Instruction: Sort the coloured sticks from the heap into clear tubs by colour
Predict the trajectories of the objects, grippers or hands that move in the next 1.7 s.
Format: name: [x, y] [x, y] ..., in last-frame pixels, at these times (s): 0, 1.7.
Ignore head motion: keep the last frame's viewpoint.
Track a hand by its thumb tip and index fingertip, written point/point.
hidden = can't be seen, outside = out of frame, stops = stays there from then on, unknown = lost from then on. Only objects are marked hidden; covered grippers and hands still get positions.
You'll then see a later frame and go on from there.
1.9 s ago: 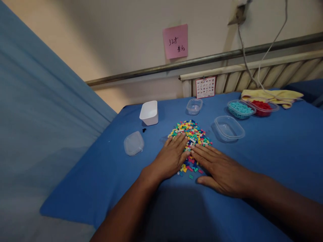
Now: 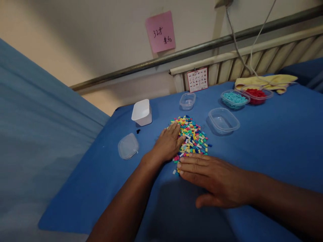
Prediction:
left hand: [185, 137]/[181, 126] [191, 161]/[181, 142]

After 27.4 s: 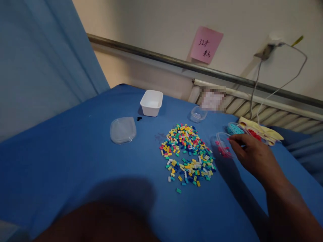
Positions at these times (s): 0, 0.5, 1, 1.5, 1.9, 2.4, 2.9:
small pink stick: hidden hidden hidden hidden [165, 143] [174, 145] hidden
right hand: [230, 141]/[228, 139] [197, 184]/[200, 188] [188, 199]/[197, 202] [187, 199]/[196, 202] [188, 199]/[196, 203] [186, 204]/[196, 206] [185, 202]/[194, 201]

